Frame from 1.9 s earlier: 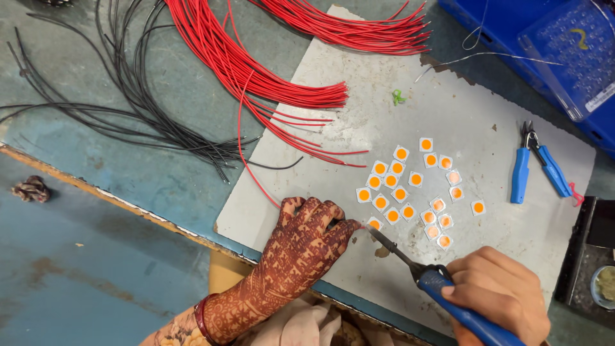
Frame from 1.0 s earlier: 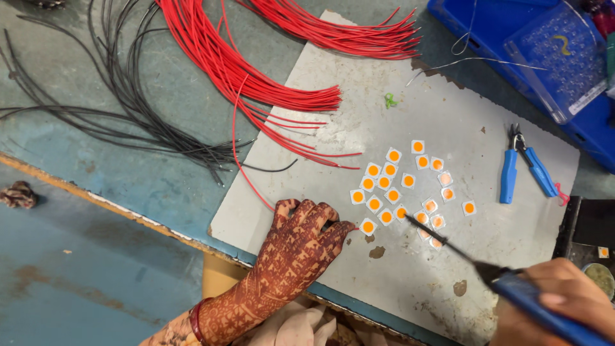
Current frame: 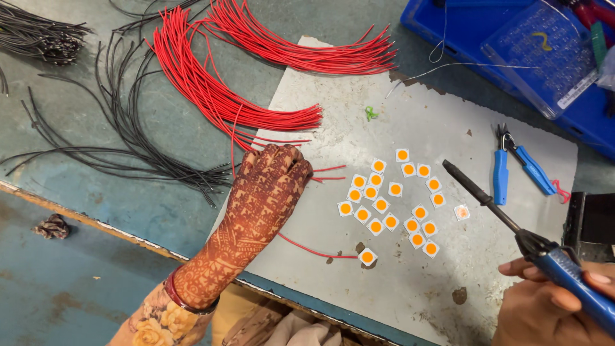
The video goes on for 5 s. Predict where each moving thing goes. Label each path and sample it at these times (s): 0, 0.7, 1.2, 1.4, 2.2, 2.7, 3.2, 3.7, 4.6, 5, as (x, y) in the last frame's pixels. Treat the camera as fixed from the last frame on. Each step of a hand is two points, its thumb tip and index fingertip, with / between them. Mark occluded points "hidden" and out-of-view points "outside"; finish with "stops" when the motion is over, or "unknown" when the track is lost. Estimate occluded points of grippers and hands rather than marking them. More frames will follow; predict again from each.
blue soldering iron: (548, 259) (431, 242) (408, 238) (409, 240) (412, 234) (511, 250) (524, 255) (532, 258) (510, 262) (434, 251)
square LED chip with orange centre: (345, 209) (345, 209) (345, 209) (345, 209) (345, 209) (345, 209) (346, 238) stops
single red wire: (247, 147) (255, 170) (258, 170) (258, 170) (261, 169) (259, 169) (265, 177) (261, 185) stops
single red wire: hidden hidden hidden hidden hidden hidden (257, 156) (254, 158) (250, 178) (254, 177)
left hand: (305, 189)/(312, 167) (322, 215)/(332, 197) (323, 213)/(335, 196) (321, 211)/(332, 195) (323, 213)/(336, 197) (318, 215)/(332, 200) (331, 228)/(345, 207) (342, 213)/(340, 189) (316, 216)/(327, 200) (324, 216)/(336, 204)
right hand: (580, 263)/(535, 249) (454, 282)/(467, 232) (403, 260)/(427, 222) (408, 263)/(428, 223) (418, 261)/(443, 219) (568, 295)/(555, 258) (585, 303)/(566, 260) (580, 303)/(562, 267) (579, 302)/(563, 264) (430, 280)/(445, 229)

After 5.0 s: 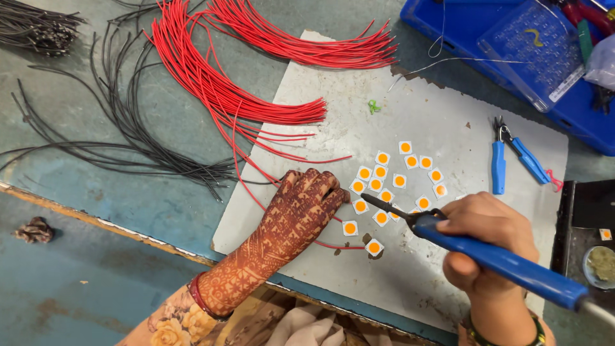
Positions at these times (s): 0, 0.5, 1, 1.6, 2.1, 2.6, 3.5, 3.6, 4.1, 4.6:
blue soldering iron: (452, 238) (433, 236) (428, 236) (438, 236) (471, 238) (439, 231) (422, 232) (419, 234) (445, 228) (548, 249)
right hand: (451, 265)/(460, 217) (422, 253)/(432, 217) (415, 251)/(427, 217) (438, 259)/(450, 216) (506, 276)/(515, 223) (434, 253)/(443, 212) (411, 251)/(422, 215) (405, 253)/(417, 217) (461, 261)/(467, 209) (601, 271)/(590, 245)

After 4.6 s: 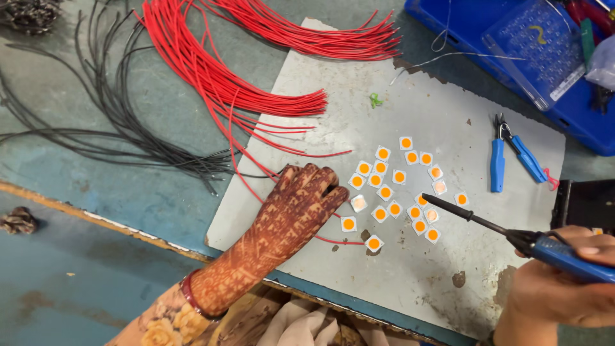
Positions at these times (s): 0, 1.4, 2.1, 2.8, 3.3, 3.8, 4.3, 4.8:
blue soldering iron: (548, 251) (537, 269) (496, 255) (475, 247) (474, 242) (484, 246) (487, 259) (491, 265)
square LED chip with orange centre: (358, 203) (354, 216) stops
left hand: (330, 211)/(340, 197) (340, 211)/(340, 187) (325, 210)/(330, 196) (325, 207)/(328, 195) (330, 206)/(332, 195) (332, 208)/(335, 195) (310, 254)/(322, 203) (305, 240)/(318, 216)
right hand: (601, 274)/(588, 247) (599, 310)/(556, 281) (547, 287)/(528, 256) (486, 254)/(492, 238) (484, 243)/(487, 229) (493, 264)/(502, 239) (529, 270)/(516, 258) (510, 254)/(523, 241)

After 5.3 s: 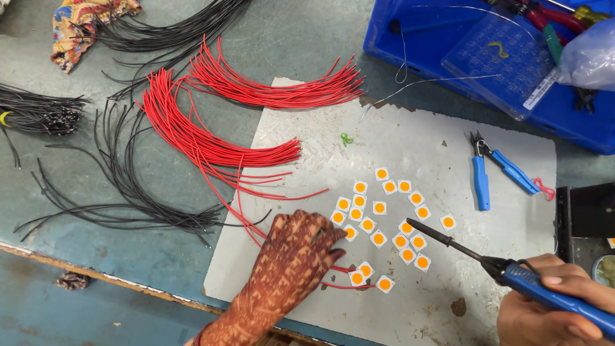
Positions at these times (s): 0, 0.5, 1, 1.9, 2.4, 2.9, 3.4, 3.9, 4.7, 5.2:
blue soldering iron: (521, 279) (523, 274) (532, 259) (419, 279) (413, 280) (408, 281) (406, 286) (585, 254) (543, 253) (568, 267)
square LED chip with orange centre: (350, 233) (336, 256) stops
single red wire: (246, 190) (246, 190) (242, 188) (251, 227) (254, 227) (257, 228) (261, 226) (260, 225) (275, 240) hidden
single red wire: hidden hidden hidden (221, 177) (221, 177) (221, 177) (221, 177) (221, 177) (202, 169) (238, 199)
left hand: (338, 258)/(340, 236) (317, 237)/(319, 219) (319, 195)/(316, 179) (324, 267)/(337, 243) (324, 265)/(337, 244) (323, 264)/(337, 243) (327, 262)/(340, 240) (327, 262)/(336, 243) (262, 199)/(258, 182) (316, 228)/(323, 215)
right hand: (531, 269)/(539, 245) (569, 296)/(543, 276) (589, 301)/(561, 261) (440, 325)/(426, 258) (428, 323)/(416, 259) (413, 318)/(408, 259) (418, 329)/(413, 266) (556, 243)/(568, 271) (541, 250)/(520, 241) (576, 279)/(557, 260)

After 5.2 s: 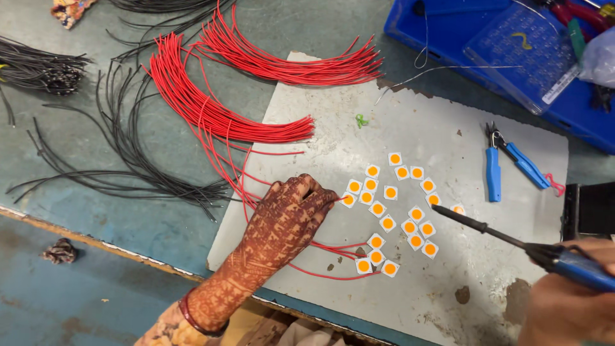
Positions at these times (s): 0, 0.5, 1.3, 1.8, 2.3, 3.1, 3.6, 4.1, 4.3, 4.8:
blue soldering iron: (567, 263) (478, 225) (415, 228) (413, 230) (412, 231) (429, 241) (429, 232) (456, 260) (448, 255) (439, 252)
square LED chip with orange centre: (349, 200) (349, 200) (349, 200) (349, 200) (349, 200) (349, 200) (349, 200) (369, 225) stops
single red wire: (247, 175) (249, 175) (252, 176) (253, 176) (253, 176) (253, 175) (253, 174) (265, 202) stops
left hand: (322, 211)/(331, 198) (323, 217)/(335, 199) (323, 226)/(337, 205) (325, 227)/(338, 206) (325, 227)/(338, 204) (325, 225)/(339, 200) (327, 223)/(339, 201) (333, 236)/(353, 221) stops
right hand: (575, 274)/(556, 256) (515, 271)/(516, 216) (396, 244)/(415, 208) (394, 247)/(413, 211) (393, 248)/(414, 212) (417, 263)/(437, 221) (414, 248)/(436, 211) (463, 285)/(480, 237) (447, 278)/(463, 232) (433, 272)/(450, 232)

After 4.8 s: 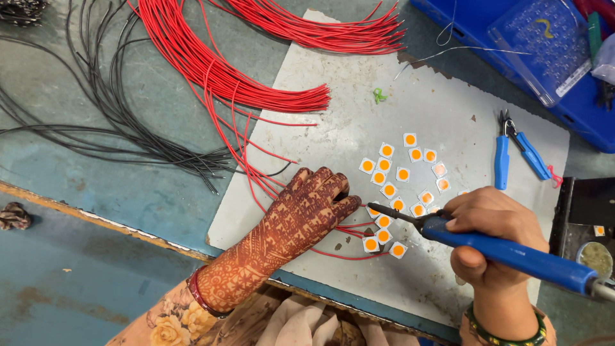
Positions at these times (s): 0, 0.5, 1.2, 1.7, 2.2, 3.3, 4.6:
blue soldering iron: (459, 237) (455, 245) (458, 245) (457, 245) (477, 255) (566, 270) (532, 206)
square LED chip with orange centre: (374, 210) (374, 210) (374, 210) (374, 210) (374, 210) (382, 246) (389, 243)
single red wire: (269, 179) (270, 178) (271, 178) (272, 177) (272, 178) (258, 212) (286, 219)
left hand: (338, 215)/(355, 201) (339, 215)/(357, 201) (339, 215)/(356, 202) (339, 214)/(355, 200) (338, 216)/(354, 202) (347, 257)/(367, 240) unknown
right hand: (457, 257)/(467, 217) (457, 266)/(464, 224) (456, 261)/(463, 221) (453, 259)/(461, 221) (503, 293)/(511, 244) (586, 301)/(550, 281) (566, 280)/(564, 265)

